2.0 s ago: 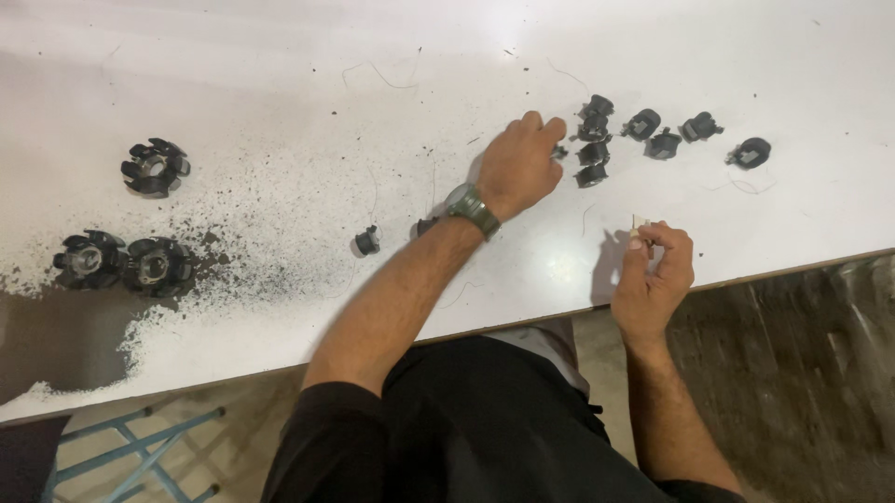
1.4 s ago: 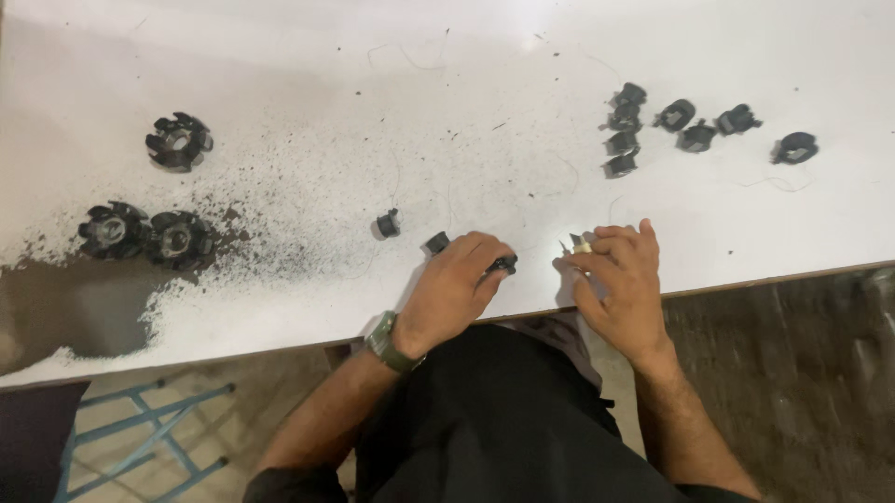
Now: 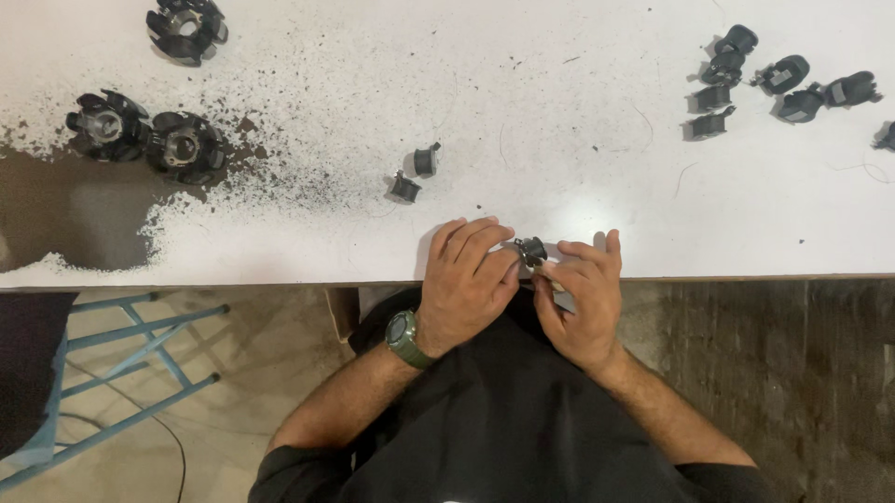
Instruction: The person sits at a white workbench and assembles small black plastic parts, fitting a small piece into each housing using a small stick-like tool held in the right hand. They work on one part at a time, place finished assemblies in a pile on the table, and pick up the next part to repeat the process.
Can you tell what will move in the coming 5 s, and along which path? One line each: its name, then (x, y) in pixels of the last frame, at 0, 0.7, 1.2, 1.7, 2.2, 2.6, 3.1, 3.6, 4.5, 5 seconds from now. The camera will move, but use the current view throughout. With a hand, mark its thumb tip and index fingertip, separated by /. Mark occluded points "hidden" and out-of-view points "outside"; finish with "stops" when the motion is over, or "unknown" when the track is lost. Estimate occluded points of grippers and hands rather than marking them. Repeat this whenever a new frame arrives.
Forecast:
small blade tool with cream handle: (550, 279) (530, 287) (528, 290) (521, 276) (538, 256) (534, 224) (533, 234) (548, 247) (586, 226) (558, 235)
small black coil bobbin: (531, 251) (516, 251) (517, 252) (512, 247) (515, 237) (516, 242) (518, 253) (520, 248) (557, 209) (595, 201)
small black coil bobbin: (406, 187) (406, 187) (406, 187) (406, 187) (406, 187) (406, 187) (406, 187) (406, 187) (406, 187) (435, 221)
left hand: (512, 263)/(512, 253) (497, 272)/(503, 261) (498, 261)/(499, 253) (498, 260)/(497, 252) (491, 249)/(489, 229) (497, 249)/(499, 233) (501, 261)/(502, 249) (503, 264)/(490, 258) (494, 226)/(477, 203) (454, 220)/(445, 196)
right hand: (540, 277)/(548, 267) (519, 280)/(525, 274) (521, 281)/(525, 277) (519, 278)/(521, 277) (534, 262)/(533, 260) (511, 261)/(522, 231) (512, 274)/(522, 245) (534, 271)/(537, 252) (585, 234)/(595, 222) (558, 256)/(546, 245)

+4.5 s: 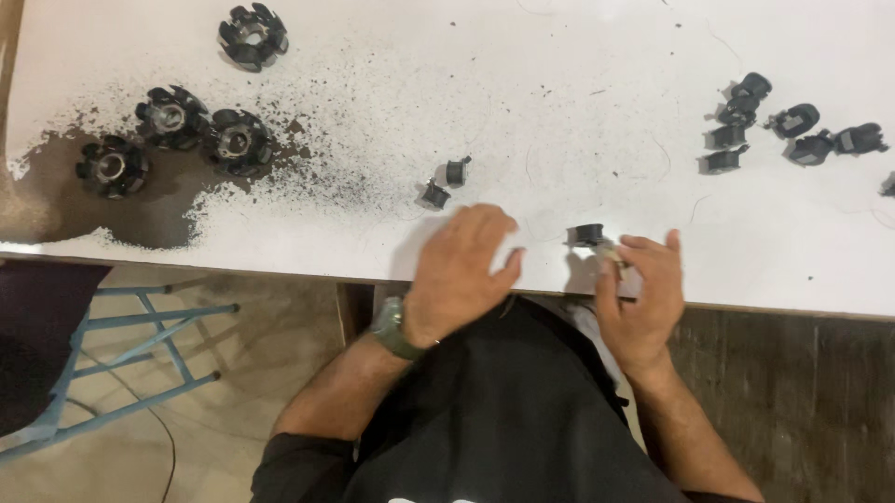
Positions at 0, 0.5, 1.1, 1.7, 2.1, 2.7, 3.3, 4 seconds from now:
small blade tool with cream handle: (611, 256) (582, 262) (554, 251) (553, 301) (553, 308) (541, 303) (579, 278) (558, 256)
small black coil bobbin: (587, 235) (625, 230) stops
small black coil bobbin: (435, 196) (469, 237) (531, 266) (536, 266) (538, 270) (532, 273) (541, 271) (543, 275)
left hand: (521, 248)/(506, 225) (483, 239)/(476, 216) (510, 290)/(508, 282) (516, 287)/(519, 278) (525, 287)/(526, 283) (516, 288)/(515, 282) (512, 275)/(513, 257) (513, 282)/(513, 278)
right hand: (609, 263)/(620, 252) (580, 283)/(571, 271) (528, 288)/(542, 259) (545, 296)/(548, 289) (541, 300)/(546, 296) (537, 306)/(541, 306) (573, 281)/(570, 280) (534, 290)/(549, 265)

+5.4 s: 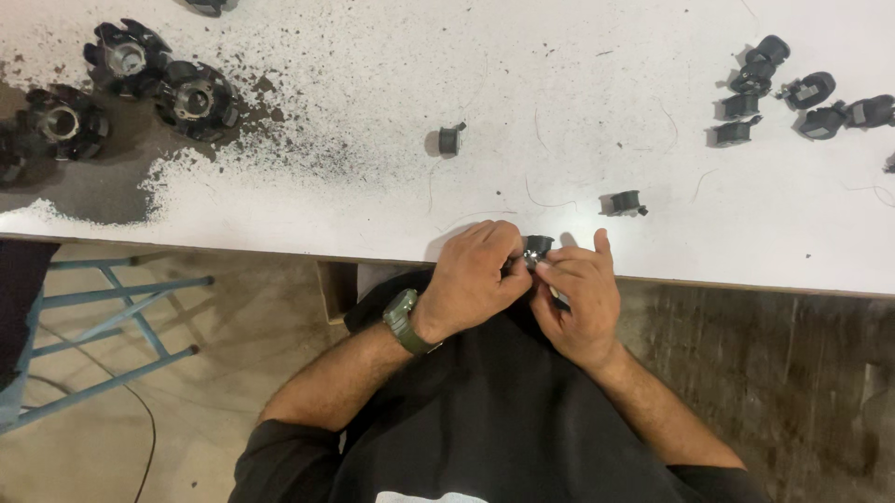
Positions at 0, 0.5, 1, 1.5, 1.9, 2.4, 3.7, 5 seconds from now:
small blade tool with cream handle: (550, 284) (617, 232) (532, 206) (546, 218) (558, 215) (533, 277) (526, 271) (544, 242)
small black coil bobbin: (537, 249) (637, 121) stops
small black coil bobbin: (449, 140) (448, 137) (505, 227) (514, 237) (517, 238) (513, 242) (505, 235) (506, 233)
left hand: (520, 261)/(511, 254) (464, 150)/(439, 134) (493, 244)/(499, 225) (498, 249)/(501, 243) (502, 259)/(501, 251) (493, 256)/(497, 248) (491, 252)/(491, 242) (487, 252)/(476, 238)
right hand: (541, 279)/(542, 272) (609, 247)/(602, 242) (507, 259)/(519, 219) (519, 259)/(535, 230) (531, 257)/(542, 233) (525, 273)/(526, 264) (516, 267)/(522, 264) (542, 255)/(528, 250)

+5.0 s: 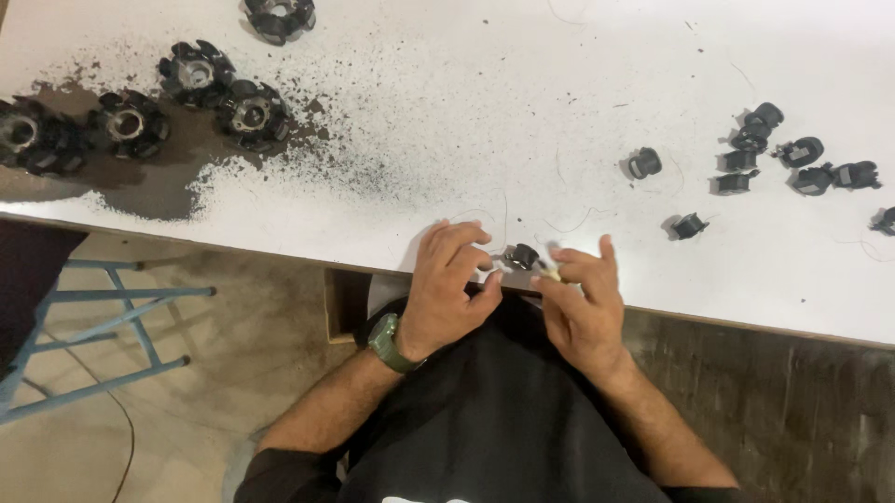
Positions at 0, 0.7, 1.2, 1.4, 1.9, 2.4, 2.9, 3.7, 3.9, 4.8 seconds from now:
small blade tool with cream handle: (551, 271) (535, 247) (537, 252) (546, 266) (539, 304) (618, 256) (708, 157) hidden hidden (622, 5)
small black coil bobbin: (522, 257) (513, 262) (515, 269) (520, 268) (529, 272) (638, 221) hidden hidden hidden hidden
left hand: (497, 277)/(488, 263) (490, 273)/(493, 265) (494, 271)/(493, 261) (499, 275)/(491, 267) (510, 284)/(503, 276) (518, 250)/(515, 244) (453, 292)/(448, 290) (355, 256)/(346, 260) (334, 260)/(327, 262) (240, 241)/(218, 221)
right hand: (548, 284)/(537, 278) (516, 285)/(529, 256) (518, 289)/(530, 263) (530, 289)/(535, 272) (527, 298)/(534, 290) (624, 255)/(631, 245) (716, 166)/(719, 156) (762, 116)/(755, 98) outside outside

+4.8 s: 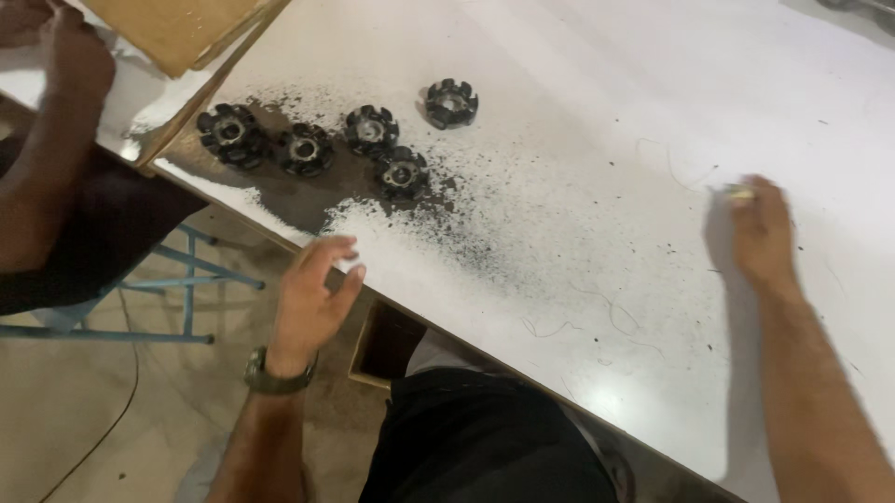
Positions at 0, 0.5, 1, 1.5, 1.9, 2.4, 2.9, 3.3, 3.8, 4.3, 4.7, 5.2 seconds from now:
small blade tool with cream handle: (738, 193) (569, 357) (640, 410) (605, 398) (605, 401) (613, 400) (608, 401) (610, 402) (621, 397) (612, 393) (598, 392) (600, 401)
round black stator with metal hub: (401, 173) (451, 207) (595, 361) (584, 366) (586, 366) (589, 372) (586, 374) stops
left hand: (361, 270)/(351, 248) (466, 233)/(441, 170) (573, 421)/(615, 346) (580, 372)/(588, 357) (581, 371)/(587, 358) (586, 381)/(588, 368) (585, 375)/(589, 363) (585, 375)/(591, 364) (587, 366)/(596, 347) (581, 368)/(593, 350) (575, 373)/(582, 356) (574, 378)/(581, 363)
right hand: (736, 177)/(740, 167) (565, 364)/(567, 357) (631, 414)/(659, 408) (593, 395)/(609, 386) (593, 395)/(608, 384) (602, 395)/(619, 387) (598, 395)/(613, 386) (600, 394)/(612, 386) (609, 388)/(624, 384) (601, 388)/(616, 381) (589, 393)/(604, 386) (590, 389)/(604, 388)

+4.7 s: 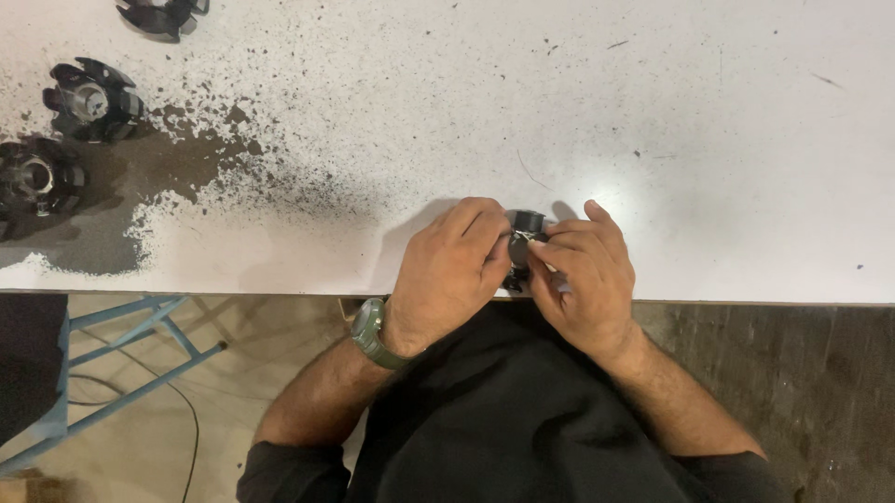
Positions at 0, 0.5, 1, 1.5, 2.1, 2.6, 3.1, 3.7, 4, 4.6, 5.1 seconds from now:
small blade tool with cream handle: (538, 251) (544, 260) (660, 200) (672, 207) (630, 230) (557, 240) (551, 251) (549, 259) (557, 254) (560, 260) (557, 262)
round black stator with metal hub: (510, 250) (514, 249) (634, 189) (739, 166) (730, 162) stops
round black stator with metal hub: (162, 11) (162, 11) (162, 11) (275, 58) (508, 240) (503, 241) (512, 239) stops
left hand: (504, 245)/(502, 225) (510, 247)/(507, 231) (310, 42)/outside (318, 85)/outside (549, 276)/(498, 190) (494, 224)/(480, 210) (515, 245)/(514, 226) (520, 259)/(516, 244) (528, 252)/(523, 239) stops
right hand: (533, 253)/(538, 246) (531, 249)/(539, 248) (643, 196)/(652, 192) (655, 206)/(669, 198) (623, 236)/(645, 226) (545, 237)/(552, 225) (542, 251)/(550, 239) (539, 258)/(541, 240) (546, 252)/(551, 237) (548, 259)/(561, 249) (544, 258)/(556, 248)

